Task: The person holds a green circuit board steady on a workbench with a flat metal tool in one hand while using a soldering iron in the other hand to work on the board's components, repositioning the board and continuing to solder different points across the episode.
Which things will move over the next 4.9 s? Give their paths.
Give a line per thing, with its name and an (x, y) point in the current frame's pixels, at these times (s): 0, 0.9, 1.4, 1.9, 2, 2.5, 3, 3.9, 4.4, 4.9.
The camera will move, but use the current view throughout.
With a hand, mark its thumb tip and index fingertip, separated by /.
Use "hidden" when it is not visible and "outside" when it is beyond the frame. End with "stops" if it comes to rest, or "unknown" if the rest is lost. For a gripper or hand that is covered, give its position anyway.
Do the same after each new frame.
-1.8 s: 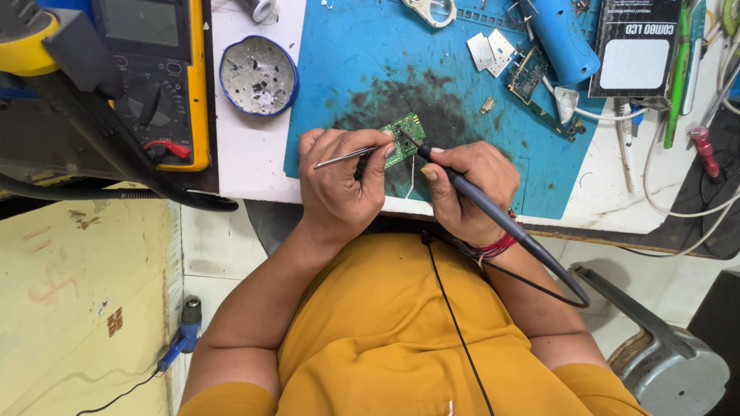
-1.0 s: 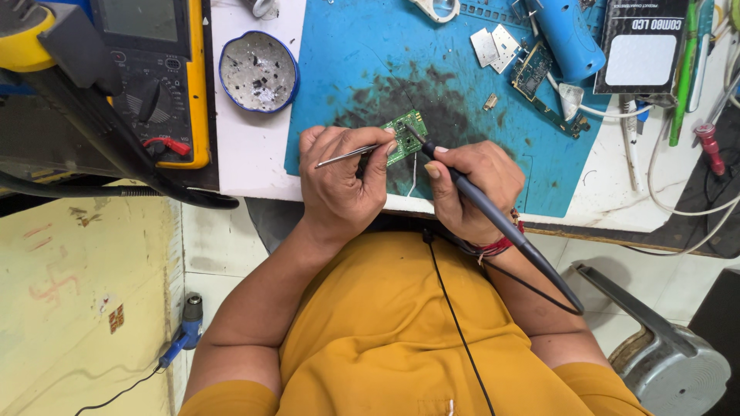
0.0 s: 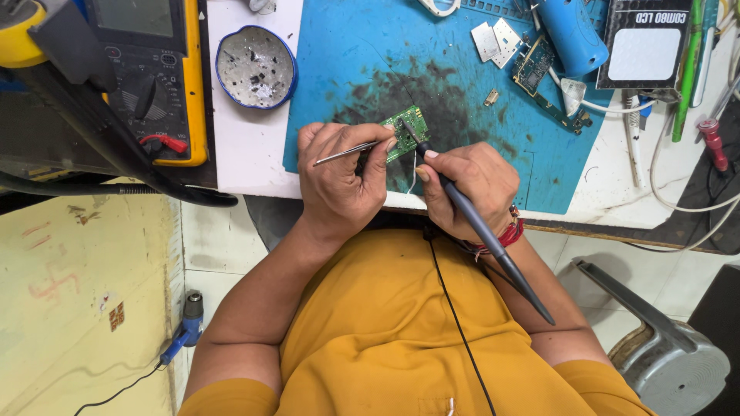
grey soldering iron: (472, 216) (472, 215) (472, 217) (472, 216) (474, 214) (528, 183) (528, 176) (587, 146) (547, 148) (566, 203)
right hand: (420, 162)/(433, 156) (423, 161)/(436, 155) (421, 162)/(434, 158) (421, 161)/(434, 157) (426, 159)/(438, 155) (494, 131)/(505, 123) (490, 121)/(498, 114) (578, 114)/(554, 118) (567, 129)/(547, 143) (539, 149)/(543, 149)

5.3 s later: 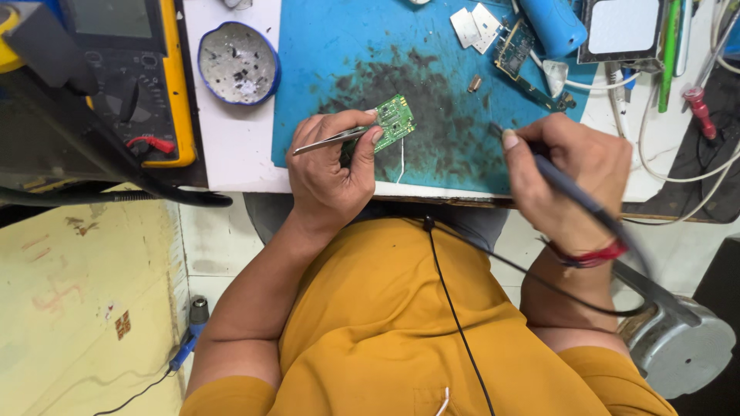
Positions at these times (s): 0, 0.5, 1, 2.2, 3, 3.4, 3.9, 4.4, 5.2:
green circuit board: (383, 128) (383, 129) (380, 140) (391, 142) (392, 139) (392, 140) (392, 140) (391, 138) (379, 150)
grey soldering iron: (569, 188) (566, 134) (549, 140) (494, 220) (479, 220) (478, 217) (477, 217) (476, 214) (456, 204)
flat metal tweezers: (332, 140) (330, 143) (329, 164) (349, 127) (347, 123) (346, 118) (341, 117) (344, 114) (311, 111)
left hand: (376, 128)/(368, 121) (377, 129)/(368, 120) (375, 152)/(366, 141) (389, 129)/(381, 128) (388, 127)/(380, 128) (386, 124)/(380, 126) (382, 123)/(377, 123) (381, 122)/(376, 121) (361, 113)/(355, 103)
right hand: (519, 133)/(527, 140) (587, 117)/(567, 131) (557, 121)/(535, 125) (439, 172)/(445, 171) (431, 175)/(438, 171) (431, 173)/(438, 171) (429, 173)/(434, 171) (430, 169)/(435, 168) (417, 162)/(419, 144)

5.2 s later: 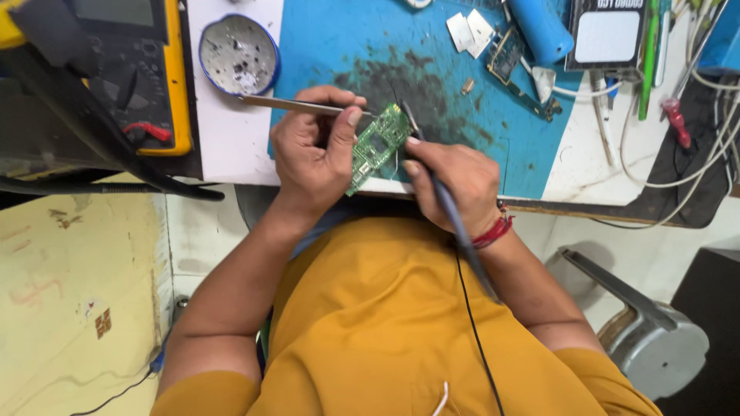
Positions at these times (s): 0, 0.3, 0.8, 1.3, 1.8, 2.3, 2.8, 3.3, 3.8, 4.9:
green circuit board: (373, 148) (361, 143) (361, 143) (382, 120) stops
grey soldering iron: (447, 202) (412, 172) (419, 177) (430, 162) (482, 176) (502, 195) (495, 192) stops
flat metal tweezers: (308, 107) (287, 112) (290, 143) (286, 110) (337, 99) stops
left hand: (356, 111)/(351, 101) (338, 108)/(327, 92) (337, 134)/(327, 124) (343, 114)/(330, 96) (382, 105)/(375, 101) stops
right hand: (411, 161)/(412, 143) (389, 140)/(391, 109) (386, 165)/(394, 128) (390, 165)/(420, 101) (449, 141)/(455, 125) (447, 152)/(454, 147) stops

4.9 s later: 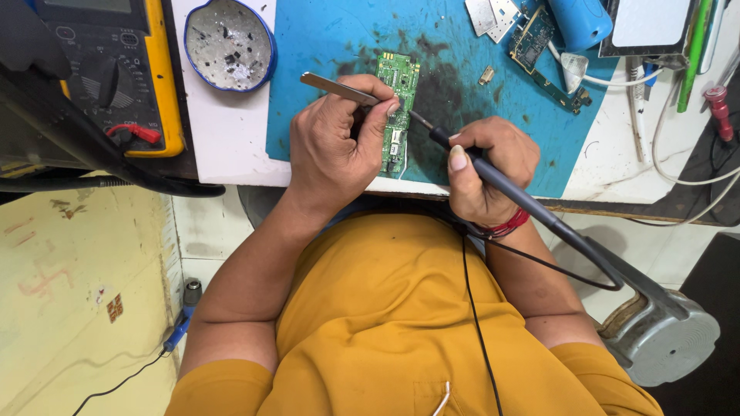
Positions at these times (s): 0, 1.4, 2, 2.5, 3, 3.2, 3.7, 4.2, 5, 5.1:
grey soldering iron: (513, 192) (531, 191) (530, 191) (525, 206) (523, 202) (528, 201) (525, 206) (516, 207) stops
right hand: (456, 146)/(463, 140) (460, 152)/(466, 148) (459, 152)/(465, 149) (454, 162)/(461, 154) (455, 165)/(463, 154) (461, 164)/(469, 155) (457, 163)/(464, 154) (453, 162)/(461, 155) stops

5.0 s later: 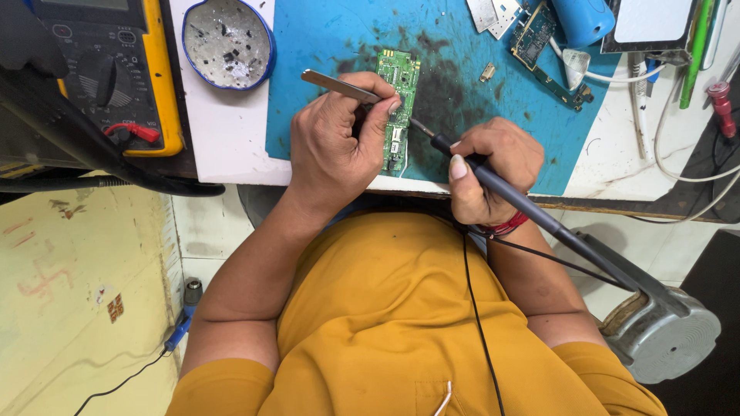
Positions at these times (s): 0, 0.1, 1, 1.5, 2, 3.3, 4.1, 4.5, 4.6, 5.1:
grey soldering iron: (516, 200) (514, 201) (512, 197) (511, 194) (510, 193) (517, 181) (557, 148) (491, 210) (501, 222) (551, 139)
right hand: (455, 155)/(463, 149) (454, 157)/(462, 150) (453, 151)/(463, 146) (455, 147)/(463, 143) (455, 146)/(463, 143) (468, 129)/(475, 124) (501, 102)/(501, 125) (464, 167)/(476, 164) (469, 172)/(479, 171) (574, 123)/(553, 137)

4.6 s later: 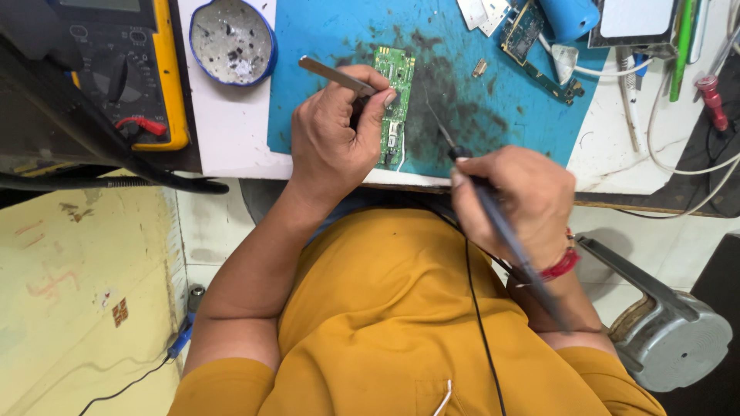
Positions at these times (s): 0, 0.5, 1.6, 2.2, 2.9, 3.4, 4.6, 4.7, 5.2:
grey soldering iron: (497, 216) (545, 135) (568, 186) (681, 263) (505, 170) (469, 152) (448, 167) (456, 164) (529, 158)
flat metal tweezers: (345, 80) (345, 80) (348, 83) (330, 87) (319, 88) (162, 107) (126, 65) (132, 75) (306, 85)
left hand: (389, 90)/(378, 85) (391, 90)/(380, 85) (390, 93)/(381, 89) (380, 91)/(373, 83) (371, 94)/(362, 78) (198, 75)/(177, 57) (178, 36)/(164, 27) (191, 45)/(176, 36) (358, 93)/(348, 85)
right hand: (465, 168)/(474, 167) (567, 118)/(546, 132) (527, 127)/(531, 134) (696, 354)/(628, 330) outside/(695, 359) (440, 124)/(458, 101) (416, 140)/(430, 122) (424, 134)/(442, 114) (487, 122)/(484, 111)

